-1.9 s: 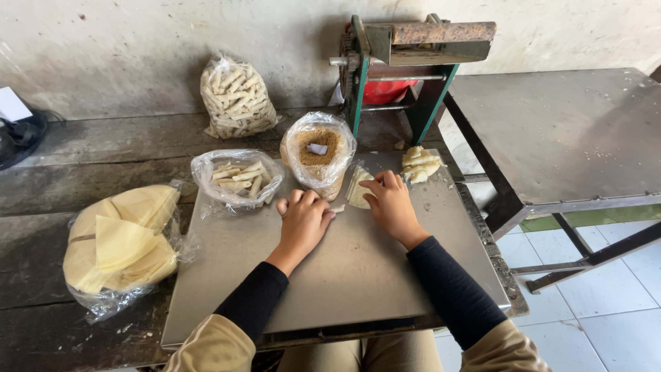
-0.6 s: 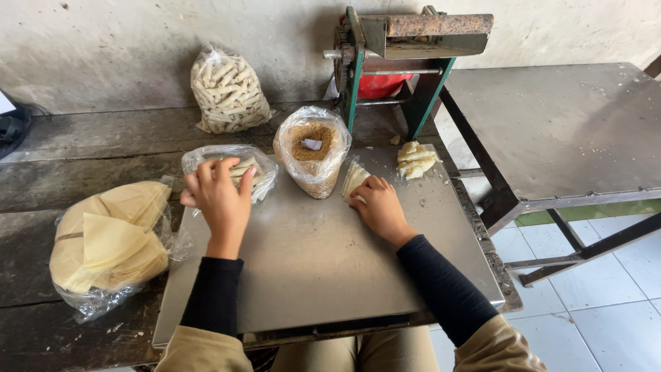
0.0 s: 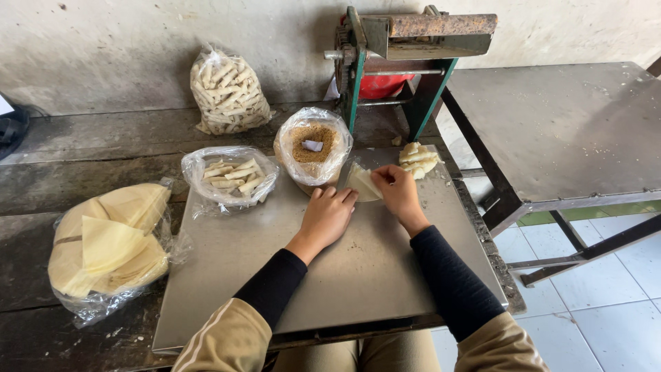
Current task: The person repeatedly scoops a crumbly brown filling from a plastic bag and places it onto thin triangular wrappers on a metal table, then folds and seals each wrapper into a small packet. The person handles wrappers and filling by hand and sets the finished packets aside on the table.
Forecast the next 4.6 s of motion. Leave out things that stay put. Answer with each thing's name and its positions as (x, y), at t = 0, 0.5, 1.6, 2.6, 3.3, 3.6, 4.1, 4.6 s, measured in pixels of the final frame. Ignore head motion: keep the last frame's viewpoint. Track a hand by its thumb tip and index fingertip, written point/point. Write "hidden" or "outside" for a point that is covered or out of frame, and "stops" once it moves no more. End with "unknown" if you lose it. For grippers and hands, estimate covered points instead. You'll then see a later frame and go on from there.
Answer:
thin triangular wrapper: (366, 183) (348, 194) (322, 229) stops
small white scoop: (312, 146) (312, 146) (308, 136) (310, 140) (341, 232) (331, 231) hidden hidden
left hand: (350, 209)/(355, 195) (330, 199)/(336, 214) (322, 236)/(316, 223) (321, 237)/(316, 225) (317, 236)/(313, 232) stops
right hand: (374, 175)/(375, 173) (348, 209)/(344, 205) (325, 136)/(321, 133) (313, 138)/(313, 135) (345, 233)/(342, 230) (336, 227)/(332, 228) (339, 238)/(331, 231) (349, 243)/(344, 234)

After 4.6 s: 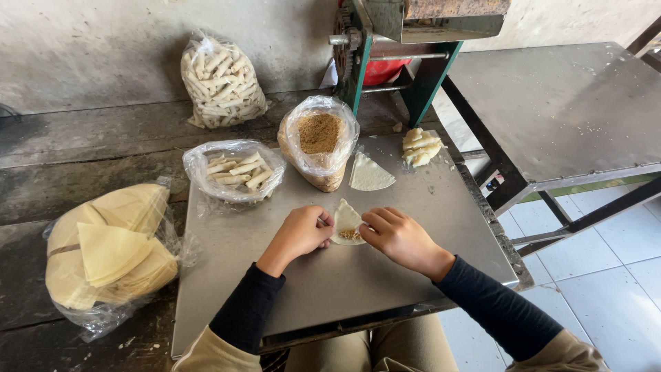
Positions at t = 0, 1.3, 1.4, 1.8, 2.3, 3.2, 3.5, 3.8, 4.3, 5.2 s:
left hand: (333, 228)/(330, 228) (348, 233)/(339, 221) (348, 234)/(339, 221) (348, 233)/(340, 221) (348, 232)/(339, 221) (346, 235)/(340, 220) (343, 242)/(338, 235) (343, 235)/(336, 227) (345, 232)/(338, 226) (348, 228)/(340, 225)
right hand: (370, 236)/(364, 227) (374, 236)/(380, 233) (374, 233)/(378, 231) (374, 231)/(379, 230) (374, 232)/(377, 230) (356, 240)/(351, 232) (352, 249)/(349, 238) (353, 236)/(353, 234) (352, 229)/(353, 224) (356, 225)/(360, 220)

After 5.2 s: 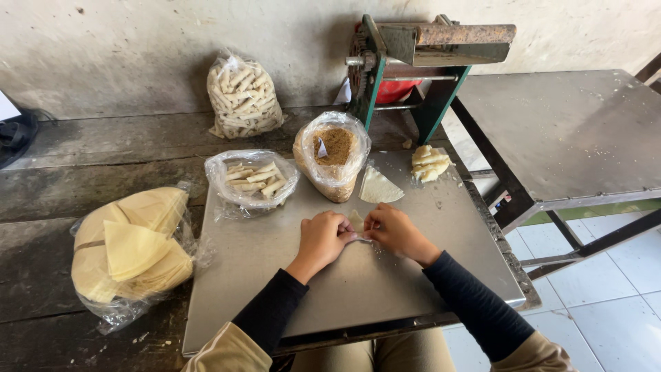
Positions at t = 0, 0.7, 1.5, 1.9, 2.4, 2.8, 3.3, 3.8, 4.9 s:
thin triangular wrapper: (358, 230) (355, 228) (356, 226) (354, 220) (355, 215) (351, 210) (358, 201) hidden hidden
thin triangular wrapper: (378, 187) (378, 187) (378, 187) (378, 187) (378, 187) (378, 187) (378, 187) (381, 185) (396, 180)
left hand: (357, 236)/(349, 234) (354, 232)/(347, 228) (354, 231)/(348, 227) (352, 218)/(347, 217) (349, 213)/(344, 209) (346, 212)/(351, 206) (351, 205)/(347, 202) (269, 175)/(258, 165) (375, 178)/(372, 178)
right hand: (365, 235)/(369, 230) (364, 227)/(366, 223) (365, 228)/(366, 221) (363, 218)/(364, 213) (360, 212)/(359, 208) (376, 216)/(352, 203) (366, 203)/(367, 194) (386, 179)/(385, 174) (388, 189)/(390, 174)

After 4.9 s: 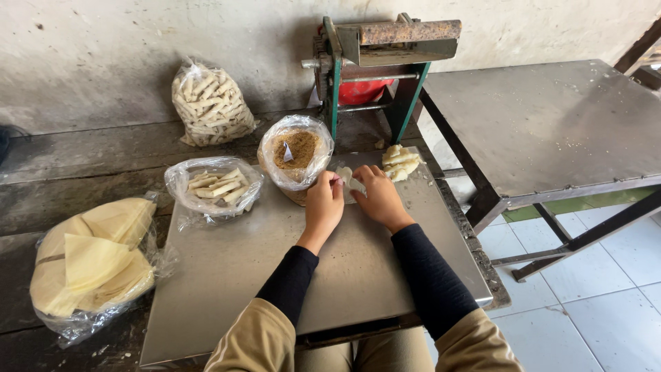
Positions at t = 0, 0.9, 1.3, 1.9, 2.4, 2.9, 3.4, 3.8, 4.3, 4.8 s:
thin triangular wrapper: (350, 182) (325, 222) (311, 227) (314, 223) (314, 221) (312, 222) (315, 225) stops
small white scoop: (287, 152) (287, 152) (290, 147) (293, 141) (289, 147) (283, 149) (316, 167) (332, 228) hidden hidden
left hand: (340, 180)/(337, 180) (316, 224)/(311, 223) (315, 226)/(306, 220) (317, 232)/(308, 218) (315, 232)/(308, 218) (312, 226)/(307, 214) (312, 230)/(306, 220) stops
right hand: (353, 191)/(355, 175) (329, 181)/(329, 176) (275, 144)/(285, 140) (299, 140)/(292, 137) (293, 137)/(286, 135) (286, 149)/(286, 143) (318, 168)/(320, 164) (335, 229)/(331, 223) (336, 232)/(334, 232) (343, 235)/(342, 235)

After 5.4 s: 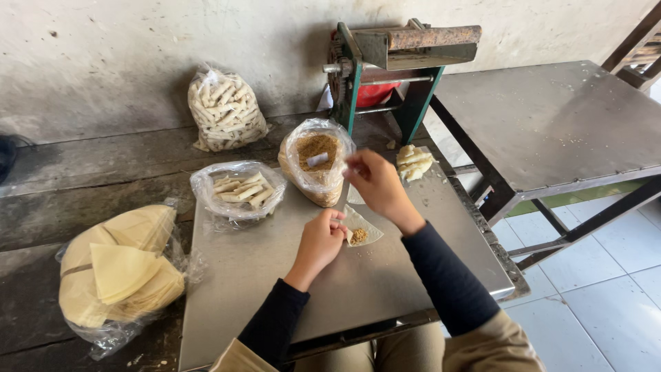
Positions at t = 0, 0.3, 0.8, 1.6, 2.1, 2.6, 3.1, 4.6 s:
thin triangular wrapper: (359, 229) (358, 227) (358, 226) (357, 225) (353, 226) (354, 225) (359, 227) (353, 218)
left hand: (339, 226)/(342, 215) (353, 232)/(347, 218) (354, 231)/(349, 218) (354, 239)/(351, 235) (353, 228)/(349, 227) (354, 229)/(349, 229) (353, 230)/(346, 228) (348, 215)/(346, 215)
right hand: (345, 173)/(349, 162) (377, 232)/(384, 224) (367, 232)/(371, 222) (363, 246)/(358, 236) (357, 231)/(357, 229) (359, 230)/(358, 225) (359, 227)/(362, 223) (360, 215)/(359, 212)

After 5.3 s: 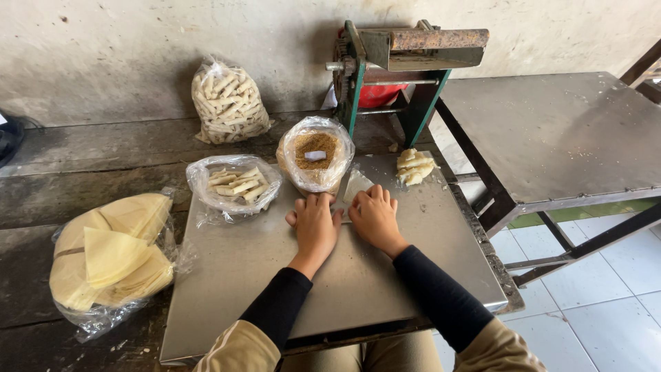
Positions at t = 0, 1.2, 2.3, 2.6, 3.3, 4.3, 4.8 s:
thin triangular wrapper: (356, 184) (362, 198) hidden hidden hidden (368, 186) (362, 184)
small white scoop: (315, 156) (315, 156) (302, 151) (303, 152) (305, 154) (370, 188) hidden
left hand: (339, 211)/(335, 205) (231, 180)/(223, 178) (361, 209)/(354, 197) (359, 201)/(351, 191) (353, 194)/(345, 190) (350, 196)/(349, 184) (348, 196)/(349, 181)
right hand: (351, 209)/(356, 206) (365, 187)/(369, 185) (317, 150)/(312, 146) (307, 148)/(307, 147) (309, 155)/(308, 150) (376, 187)/(372, 188) (371, 188)/(376, 193)

